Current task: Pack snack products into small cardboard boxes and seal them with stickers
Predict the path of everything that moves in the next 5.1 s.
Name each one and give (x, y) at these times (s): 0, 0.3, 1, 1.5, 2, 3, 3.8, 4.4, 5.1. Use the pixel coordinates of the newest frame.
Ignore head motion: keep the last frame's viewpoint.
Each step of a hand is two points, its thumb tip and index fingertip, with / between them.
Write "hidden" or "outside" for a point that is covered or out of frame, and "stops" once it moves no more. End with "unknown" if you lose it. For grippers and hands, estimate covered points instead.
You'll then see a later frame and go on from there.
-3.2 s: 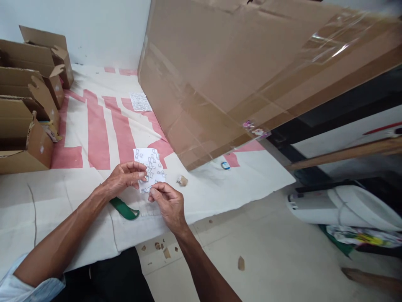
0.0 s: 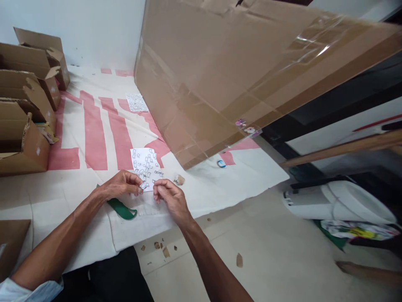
left hand: (143, 194)/(143, 191) (146, 198)/(147, 195) (140, 186)/(141, 181) (133, 180)/(136, 178) (130, 177)/(133, 176) (132, 185)/(136, 189) (131, 187)/(138, 189) (130, 187)/(136, 191) (127, 186)/(137, 186)
right hand: (157, 186)/(155, 185) (147, 191)/(146, 189) (155, 188)/(155, 192) (151, 190)/(150, 193) (152, 190)/(149, 193) (151, 188)/(147, 192) (146, 181)/(136, 183) (147, 174)/(142, 177) (175, 176)/(175, 186)

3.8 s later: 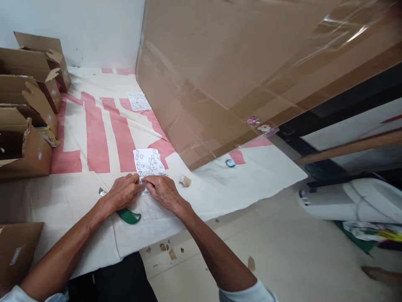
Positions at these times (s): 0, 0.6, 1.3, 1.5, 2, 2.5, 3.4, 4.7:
green utility knife: (125, 214) (125, 214) (125, 214) (125, 214) (125, 214) (125, 214) (111, 234) hidden
small cardboard box: (18, 251) (18, 251) (18, 251) (18, 251) (18, 251) (18, 251) outside (80, 235)
left hand: (135, 191)/(142, 192) (133, 190)/(139, 195) (130, 189)/(140, 189) (129, 190)/(139, 189) (126, 185)/(129, 189) (102, 244)/(99, 254) outside outside
right hand: (149, 184)/(140, 185) (151, 176)/(145, 180) (181, 179)/(181, 189) (173, 187)/(172, 189) (164, 190)/(156, 186) (142, 213)/(141, 208) (101, 244)/(104, 229) (106, 259)/(101, 212)

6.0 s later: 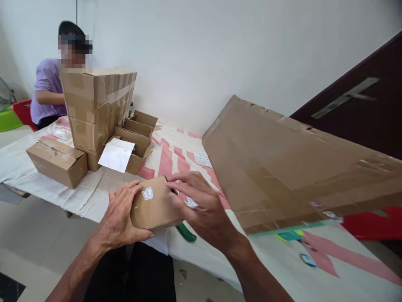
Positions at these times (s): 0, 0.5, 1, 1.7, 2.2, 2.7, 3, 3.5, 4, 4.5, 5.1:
green utility knife: (185, 232) (185, 232) (185, 232) (185, 232) (176, 221) (181, 217) (163, 203) (135, 200) (128, 199) (186, 194) (180, 215)
small cardboard box: (156, 204) (156, 209) (153, 204) (140, 204) (132, 207) (133, 209) (137, 211) (136, 213) (135, 214) (135, 209) (135, 209)
left hand: (148, 233)/(146, 189) (153, 232)/(152, 188) (142, 229)/(144, 190) (126, 222)/(123, 185) (106, 224)/(103, 192) (107, 228)/(102, 198) (108, 229)/(107, 200) (110, 231)/(110, 199) (109, 231)/(110, 199) (109, 231)/(110, 193) (105, 195)/(111, 188)
right hand: (175, 190)/(165, 188) (158, 189)/(157, 195) (168, 188)/(159, 190) (157, 218)/(155, 197) (175, 223)/(177, 217) (187, 225)/(184, 219) (169, 207)/(166, 208) (143, 201)/(140, 202) (135, 198)/(144, 202) (189, 203)/(185, 200) (163, 211)/(162, 199)

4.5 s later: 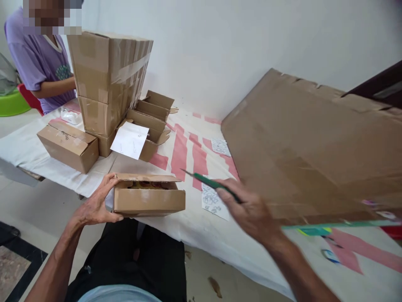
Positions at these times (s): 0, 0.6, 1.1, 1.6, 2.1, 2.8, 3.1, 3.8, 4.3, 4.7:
green utility knife: (210, 183) (208, 228) stops
small cardboard box: (149, 195) (152, 196) (148, 200) (154, 205) (167, 197) (170, 193) (173, 195) (172, 200) (176, 208) (176, 208)
yellow snack box: hidden (161, 192) (161, 192) (161, 192) (161, 192) (161, 192) (161, 192) (167, 194) (211, 182) (224, 143)
left hand: (123, 216)/(123, 179) (119, 182)/(124, 174) (127, 216)/(124, 166) (131, 221)/(130, 171) (144, 207)/(143, 166) (145, 201)/(148, 164) (146, 206)/(148, 163) (148, 210)/(147, 164) (158, 191)/(155, 155) (195, 192)/(168, 137)
right hand: (212, 192)/(205, 189) (181, 200)/(181, 187) (175, 232)/(174, 229) (189, 228)/(183, 218) (198, 228)/(195, 213) (185, 228)/(191, 213) (192, 227)/(195, 214) (180, 199)/(178, 197) (240, 173)/(227, 169) (266, 154)/(242, 136)

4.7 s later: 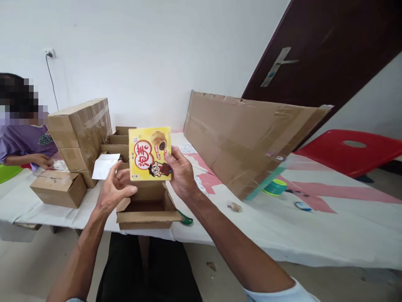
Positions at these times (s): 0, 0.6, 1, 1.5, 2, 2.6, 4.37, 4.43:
yellow snack box: (150, 154) (140, 148) (138, 163) (138, 167) (138, 149) (175, 155) (120, 174) (120, 174)
plain white paper sheet: (105, 166) (105, 166) (105, 166) (105, 166) (105, 166) (105, 166) (110, 216) (107, 211)
left hand: (138, 187)/(125, 160) (119, 150)/(112, 146) (132, 170)/(125, 158) (131, 172)/(128, 166) (130, 158)/(121, 140) (105, 187)/(100, 184) (94, 204)/(101, 203) (92, 194)/(101, 191)
right hand: (163, 154)/(160, 148) (159, 160)/(162, 150) (148, 169)/(153, 168) (146, 170)/(150, 170) (153, 156)/(154, 150) (181, 165)/(185, 161) (131, 181)/(133, 176) (131, 181)/(133, 176)

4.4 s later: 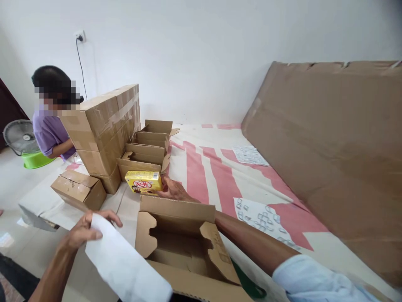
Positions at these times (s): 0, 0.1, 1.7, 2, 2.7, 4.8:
small cardboard box: (183, 250) (183, 250) (183, 250) (183, 250) (183, 250) (146, 162)
yellow snack box: (144, 182) (144, 181) (155, 154) (155, 154) (155, 154) hidden
plain white paper sheet: (124, 263) (121, 246) (166, 168) (215, 156) (251, 180) (255, 174)
left hand: (104, 238)/(115, 231) (104, 217)/(117, 209) (156, 158)/(150, 164) (155, 165)/(153, 160) (135, 230)/(134, 210) (148, 187)/(145, 190)
right hand: (157, 192)/(160, 185) (157, 191)/(160, 185) (184, 158)/(179, 169) (225, 152)/(225, 152) (262, 170)/(256, 171) (168, 159)/(166, 162)

